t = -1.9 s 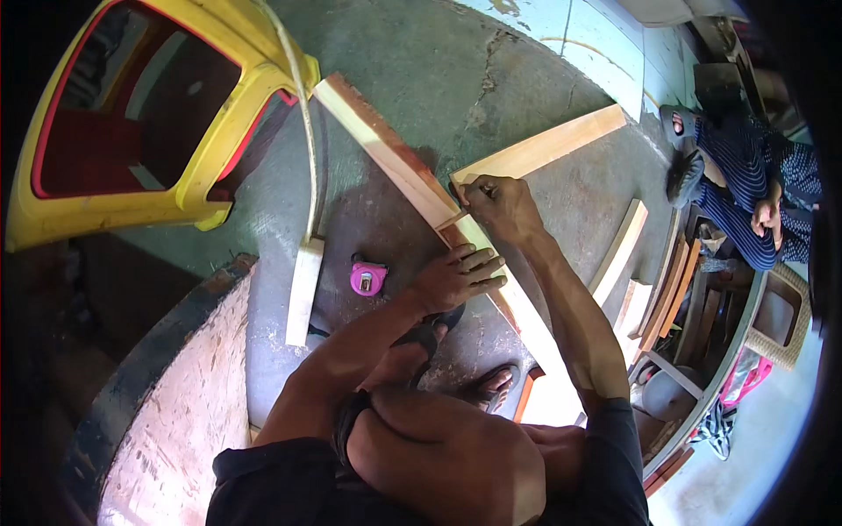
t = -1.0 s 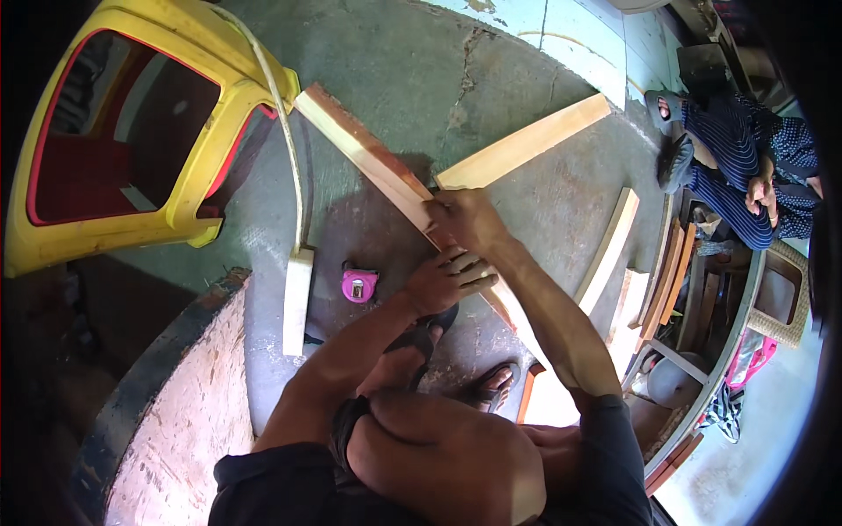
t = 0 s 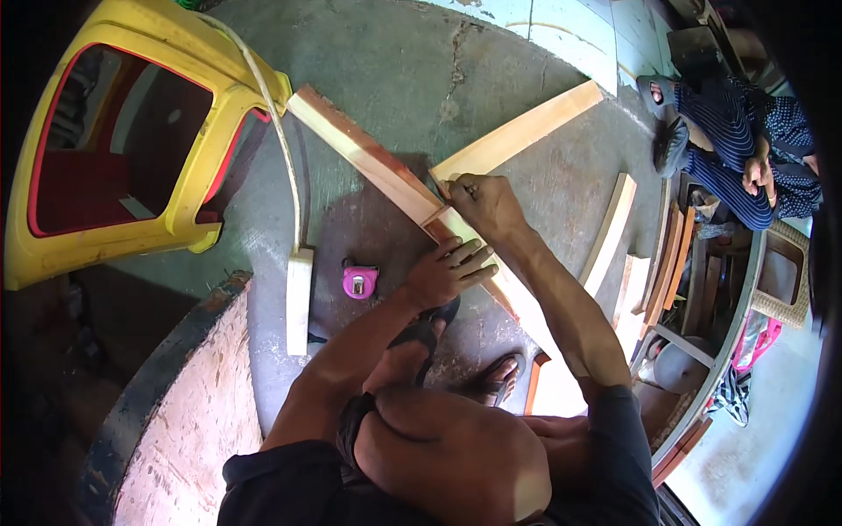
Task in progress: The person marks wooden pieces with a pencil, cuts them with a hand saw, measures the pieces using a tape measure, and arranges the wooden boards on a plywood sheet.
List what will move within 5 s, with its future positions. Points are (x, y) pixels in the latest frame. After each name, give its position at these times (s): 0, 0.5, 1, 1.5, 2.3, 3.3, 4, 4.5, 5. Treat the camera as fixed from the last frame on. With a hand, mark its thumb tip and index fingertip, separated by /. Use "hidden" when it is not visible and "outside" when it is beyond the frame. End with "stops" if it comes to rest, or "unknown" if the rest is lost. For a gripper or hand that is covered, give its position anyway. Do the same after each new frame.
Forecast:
wooden plank with reddish edge: (384, 174) (384, 174) (384, 174) (390, 208) (533, 391) (460, 427) (461, 434) (451, 439) (454, 440)
pale wooden plank: (493, 276) (483, 277) (487, 274) (614, 266) (613, 312) stops
hand saw with blue handle: hidden hidden hidden hidden (508, 511) (464, 525) outside (485, 524) (483, 521)
pencil: (455, 188) (428, 219) (545, 301) hidden hidden hidden hidden hidden hidden
left hand: (471, 285)/(493, 272) (464, 288)/(485, 273) (468, 282)/(489, 262) (390, 227)/(420, 192) (536, 423)/(556, 401) (452, 449)/(473, 451) (475, 457)/(477, 448) stops
right hand: (454, 188)/(459, 196) (432, 202)/(435, 203) (514, 333)/(538, 300) (602, 319)/(623, 308) (361, 461)/(349, 462) (394, 456)/(402, 461) (423, 512)/(417, 515) stops

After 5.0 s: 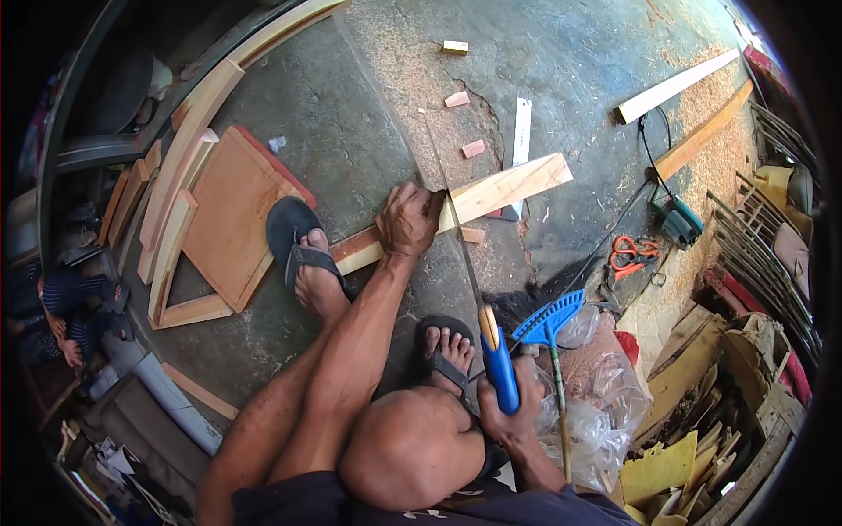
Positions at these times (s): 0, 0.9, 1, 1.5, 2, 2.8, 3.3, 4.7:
hand saw with blue handle: (472, 279) (483, 285) (467, 229) (443, 188) (456, 221) (481, 281) (463, 196) (455, 226)
right hand: (486, 381)/(501, 378) (499, 408)/(512, 401) (485, 350)/(499, 342) (493, 335)/(514, 282) (488, 350)/(511, 296) (508, 418)/(526, 367) (482, 327)/(504, 281) (465, 355)/(487, 307)

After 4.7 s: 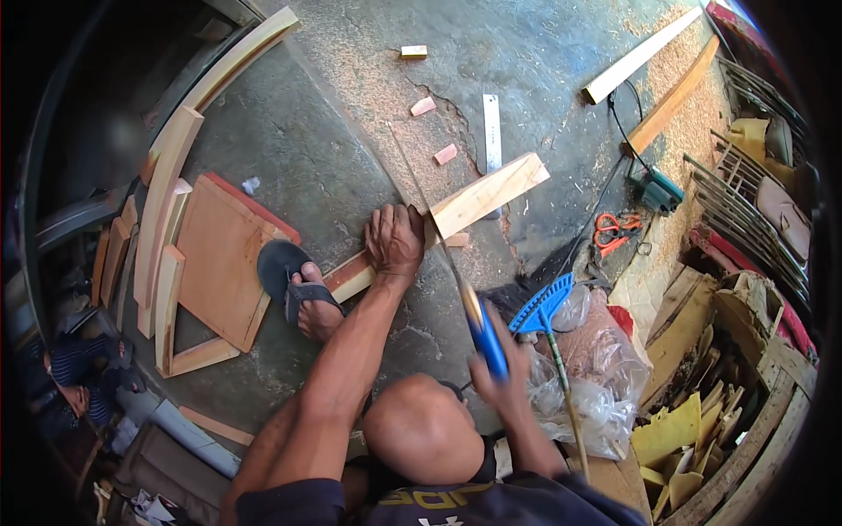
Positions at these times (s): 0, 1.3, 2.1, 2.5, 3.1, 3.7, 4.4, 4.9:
wooden plank with reddish edge: (429, 226) (425, 226) (428, 227) (432, 228) (433, 227) (421, 231) (411, 227) (358, 264)
hand saw with blue handle: (453, 263) (468, 308) (470, 309) (451, 254) (494, 343) (460, 265) (476, 305) (522, 347)
right hand: (474, 361)/(488, 314) (490, 401)/(502, 362) (493, 398)/(506, 354) (476, 340)/(484, 294) (509, 432)/(526, 386) (495, 406)/(507, 361) (497, 401)/(513, 352) (537, 438)/(552, 392)

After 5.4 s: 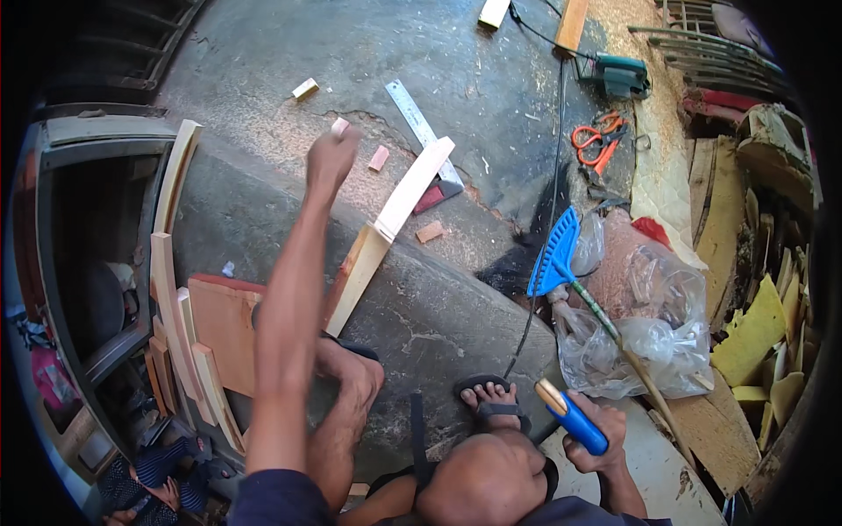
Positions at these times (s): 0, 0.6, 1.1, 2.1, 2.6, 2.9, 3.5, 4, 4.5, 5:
wooden plank with reddish edge: (357, 274) (357, 274) (357, 274) (357, 274) (360, 275) (348, 283) (374, 280) (380, 283) (379, 284) (369, 287)
short pale wooden offcut: (413, 187) (429, 163) (317, 172) (413, 349) (377, 331) (347, 314) (340, 303) (347, 310) (345, 313) (290, 318)
hand saw with blue handle: (507, 352) (455, 312) (514, 211) (477, 171) stops
left hand: (356, 137)/(344, 153) (434, 183)/(408, 146) (344, 176)/(300, 144) (440, 339)/(421, 306) (340, 333)/(311, 312) (320, 356)/(299, 343) (345, 318)/(322, 302) (329, 313)/(324, 299) (327, 312)/(326, 298) (350, 328)/(313, 319)
right hand: (567, 441)/(567, 393) (506, 399)/(502, 346) (531, 299)/(528, 263) (470, 357)/(486, 322) (397, 303)/(403, 285) (370, 286)/(374, 274) (393, 262)/(353, 251) (408, 286)/(383, 259) (408, 285)/(384, 262) (352, 312)/(366, 235)

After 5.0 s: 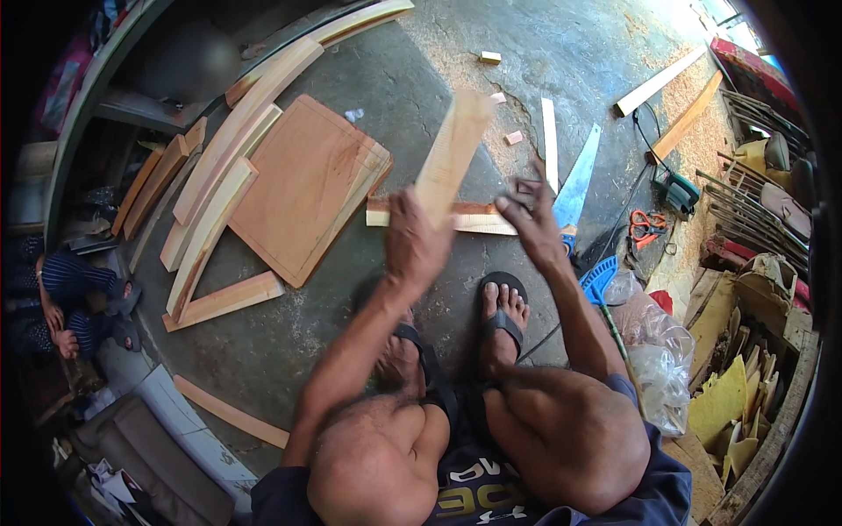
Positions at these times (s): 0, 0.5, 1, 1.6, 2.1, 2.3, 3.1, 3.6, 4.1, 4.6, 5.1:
wooden plank with reddish edge: (460, 218) (437, 234) hidden hidden hidden hidden (439, 207) (419, 204) (425, 227) (395, 196) (405, 188)
short pale wooden offcut: (445, 168) (437, 216) (446, 216) (455, 203) (454, 202) (457, 203) (478, 198) (484, 197) (454, 199) (413, 177) (428, 175)
left hand: (457, 225)/(432, 196) (422, 232)/(427, 191) (405, 223)/(418, 199) (421, 223)/(424, 194) (420, 225)/(420, 190) (417, 228)/(417, 188) (479, 219)/(483, 181) (492, 215)/(494, 184) (479, 194)/(458, 168) (426, 151)/(388, 137) (437, 141)/(401, 106)
right hand: (490, 204)/(527, 163) (479, 249)/(458, 201) (488, 238)/(487, 203) (495, 218)/(493, 192) (491, 214)/(487, 187) (496, 218)/(490, 181) (556, 318)/(560, 309) (550, 314)/(553, 304) (528, 279)/(531, 266) (400, 256)/(430, 199) (427, 252)/(440, 198)

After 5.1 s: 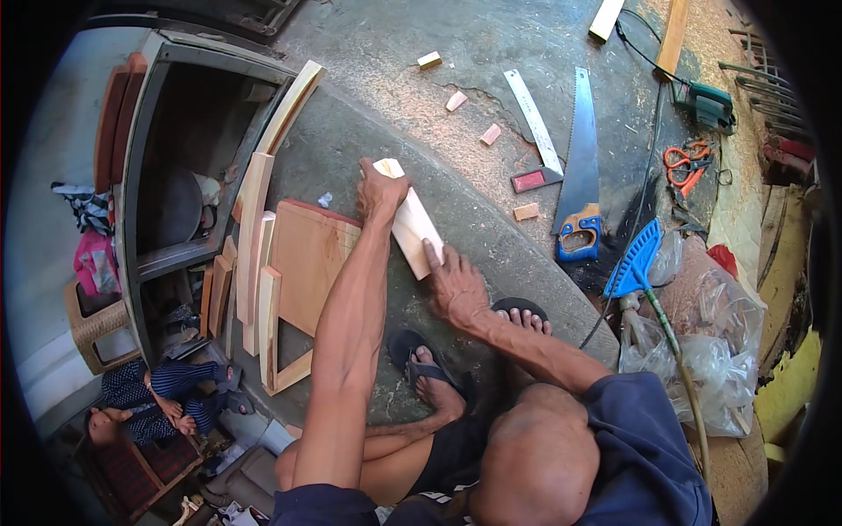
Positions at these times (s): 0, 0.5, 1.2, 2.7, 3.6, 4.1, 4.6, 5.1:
wooden plank with reddish edge: (408, 230) (451, 250) (450, 235) (455, 260) stops
short pale wooden offcut: (412, 221) (454, 237) (449, 225) (453, 249) stops
left hand: (407, 183)/(363, 165) (414, 205)/(372, 217) (405, 197)/(397, 200) (417, 269)/(412, 258) (423, 274)/(412, 264) (422, 271)/(412, 261) (426, 267)/(415, 259) (419, 262)/(404, 249)
right hand: (439, 291)/(428, 241) (503, 283)/(509, 226) (497, 261)/(497, 222) (470, 267)/(445, 227) stops

